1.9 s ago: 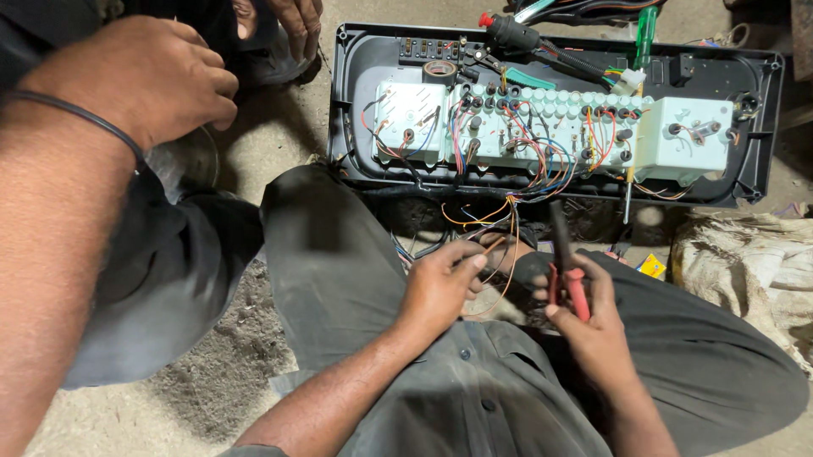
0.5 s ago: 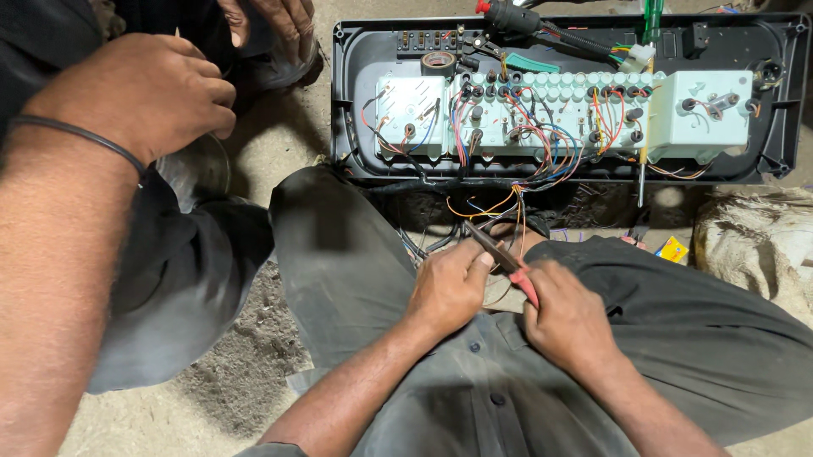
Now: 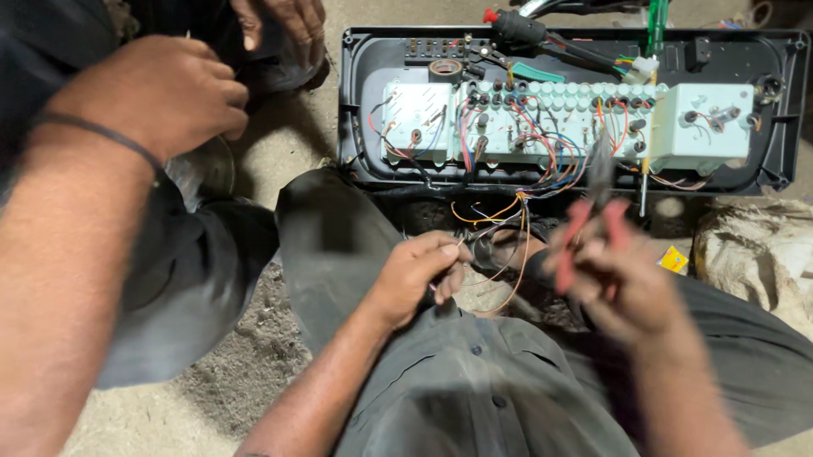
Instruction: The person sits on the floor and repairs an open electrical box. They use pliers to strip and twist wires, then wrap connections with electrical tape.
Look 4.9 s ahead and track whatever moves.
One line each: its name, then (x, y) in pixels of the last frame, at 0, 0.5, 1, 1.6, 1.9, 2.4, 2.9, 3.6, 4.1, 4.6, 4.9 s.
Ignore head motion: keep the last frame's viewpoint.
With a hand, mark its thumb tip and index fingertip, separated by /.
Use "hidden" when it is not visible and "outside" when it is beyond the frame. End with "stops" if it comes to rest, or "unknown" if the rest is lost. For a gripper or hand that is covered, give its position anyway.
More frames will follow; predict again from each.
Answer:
red-handled needle-nose pliers: (596, 213) (614, 93) (620, 67) stops
bunch of thin orange and pink wires: (511, 241) (511, 234) (511, 226) (501, 221) (514, 228) (529, 239) (526, 238) (529, 237) (522, 233) (525, 236) (527, 238)
left hand: (448, 254)/(460, 264) (453, 219)/(455, 210) (453, 224)/(456, 216) (449, 220)/(456, 212) (486, 258)/(493, 250) (525, 278)/(531, 272) (529, 270)/(534, 265) (533, 269)/(536, 264) (523, 261)/(526, 258) stops
right hand: (594, 249)/(582, 223) (612, 127)/(633, 113) (566, 239)/(556, 239) (553, 273)/(548, 252) (506, 248)/(489, 245) (541, 276)/(532, 266) (539, 280)/(537, 274) (543, 274)/(549, 265) (538, 271)/(546, 256) (533, 270)/(535, 263) (531, 267)/(530, 267)

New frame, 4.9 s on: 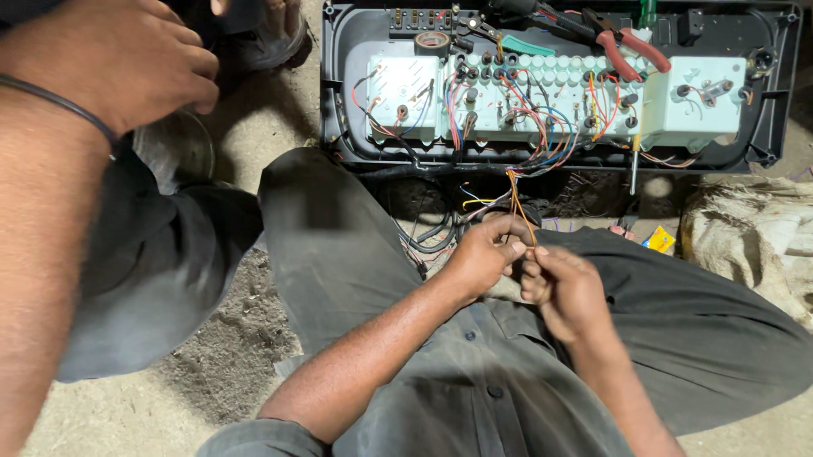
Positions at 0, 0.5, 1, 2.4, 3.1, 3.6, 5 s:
roll of black electrical tape: (432, 43) (432, 43) (432, 43) (432, 43) (432, 43) (483, 44) (528, 254)
left hand: (525, 247)/(530, 243) (522, 247)/(527, 243) (520, 243)/(526, 239) (512, 244)/(527, 219) (446, 93)/(442, 80) (473, 86)/(457, 74) (498, 270)/(508, 253)
right hand: (530, 252)/(528, 251) (532, 245)/(531, 247) (532, 245)/(522, 248) (529, 252)/(525, 238) (545, 241)/(535, 258) (535, 258)/(524, 253) (547, 257)/(538, 246)

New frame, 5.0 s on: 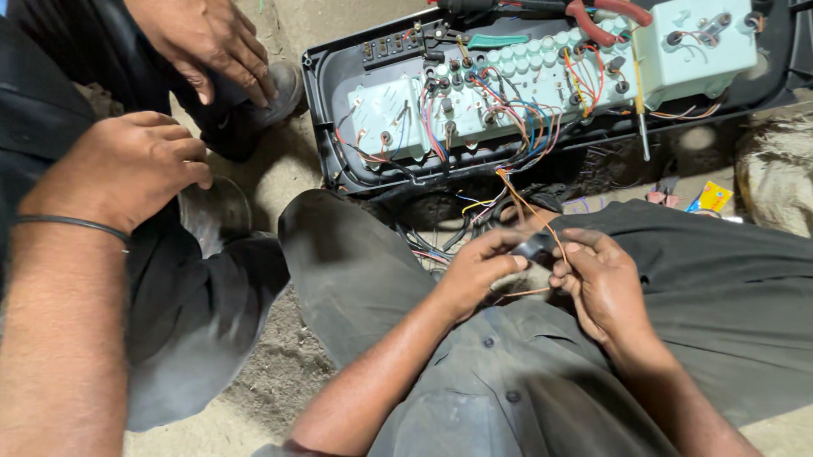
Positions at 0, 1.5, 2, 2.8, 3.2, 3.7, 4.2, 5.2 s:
roll of black electrical tape: (533, 248) (524, 258) (546, 228) (539, 214) (558, 227) (529, 228) (546, 225) hidden
bunch of thin orange and pink wires: (540, 222) (526, 220) (520, 202) (523, 201) (529, 208) (519, 204) (522, 207) (529, 199)
left hand: (516, 267)/(526, 247) (532, 270)/(530, 257) (550, 223)/(545, 231) (552, 225)/(555, 226) (547, 244)/(556, 242) (532, 239)/(532, 228) (555, 221)/(553, 226) (551, 221)/(551, 215)
right hand: (569, 243)/(560, 233) (554, 255)/(552, 245) (540, 250)/(536, 260) (551, 238)/(543, 249) (563, 247)/(566, 244) (556, 245)/(555, 242) (548, 247)/(547, 241) (558, 234)/(553, 233)

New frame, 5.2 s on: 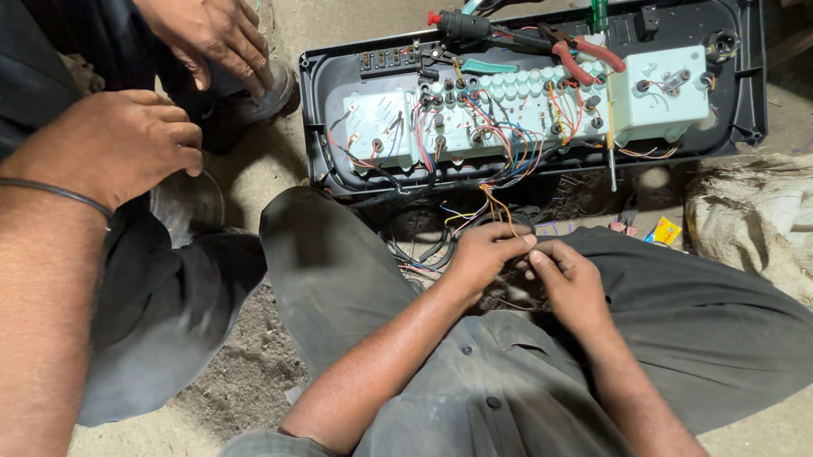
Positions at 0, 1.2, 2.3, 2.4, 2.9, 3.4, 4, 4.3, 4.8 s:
roll of black electrical tape: hidden (518, 266) (512, 265) (512, 270) (511, 267) (519, 280) (404, 71) (396, 67) (396, 67)
bunch of thin orange and pink wires: (507, 220) (496, 211) (501, 213) (495, 211) (503, 219) (515, 214) (505, 231) (505, 227) (500, 235)
left hand: (527, 242)/(526, 236) (527, 230)/(516, 240) (523, 239)/(512, 245) (526, 234)/(519, 241) (500, 244)/(517, 219) (527, 276)/(538, 261) (396, 53)/(378, 46) (466, 203)/(440, 221) (462, 277)/(461, 272)
right hand: (532, 255)/(527, 254) (540, 266)/(539, 250) (531, 272)/(538, 251) (539, 271)/(536, 250) (514, 248)/(520, 236) (532, 226)/(533, 231) (510, 265)/(503, 268) (523, 253)/(528, 256) (510, 206)/(494, 209)

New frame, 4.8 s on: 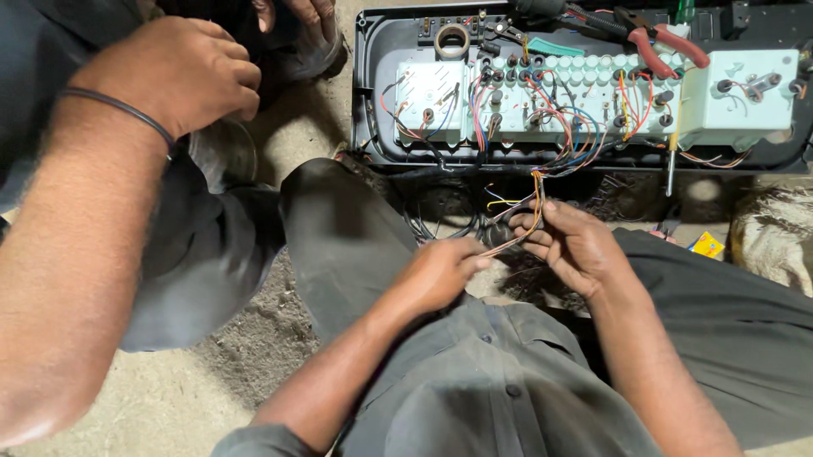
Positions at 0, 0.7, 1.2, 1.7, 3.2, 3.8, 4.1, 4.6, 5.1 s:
red-handled needle-nose pliers: (654, 39) (654, 39) (654, 39) (637, 47) (511, 230) (683, 112) (680, 81) (694, 69) (691, 78)
bunch of thin orange and pink wires: (530, 228) (498, 225) (530, 217) (527, 211) (522, 207) (519, 225) (534, 224) stops
black cable with multicoloured wire ends: (438, 231) (438, 231) (438, 231) (438, 231) (438, 231) (438, 231) (438, 231) (463, 225) (457, 235)
left hand: (485, 263)/(483, 259) (468, 211)/(483, 206) (469, 199)/(477, 192) (467, 208)/(474, 194) (483, 224)/(487, 217) (445, 260)/(450, 259) (442, 211)/(433, 205) (439, 198)/(442, 197) (454, 255)/(451, 251)
right hand: (544, 202)/(527, 203) (508, 243)/(507, 231) (599, 153)/(609, 134) (629, 55)/(665, 46) (518, 263)/(525, 236) (664, 155)/(691, 167) (657, 110)/(707, 97) (683, 120)/(720, 91) (581, 249)/(593, 231)

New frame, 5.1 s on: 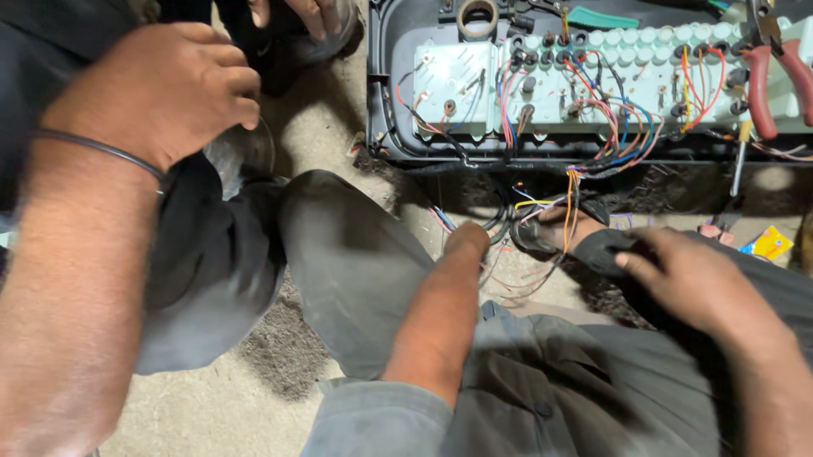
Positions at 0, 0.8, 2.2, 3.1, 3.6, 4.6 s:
bunch of thin orange and pink wires: (567, 228) (567, 228) (583, 221) (601, 210) (607, 206) (590, 213)
black cable with multicoloured wire ends: (483, 228) (477, 231) (454, 250) (484, 240) (484, 238) (468, 241)
left hand: (479, 250)/(476, 245) (466, 237)/(466, 234) (566, 254)/(553, 231) (434, 197)/(428, 200) (417, 182)/(416, 181) (567, 250)/(580, 250)
right hand: (623, 263)/(638, 240) (531, 296)/(525, 283) (579, 230)/(579, 213) (585, 231)/(589, 217) (599, 228)/(592, 222) (593, 250)/(574, 239)

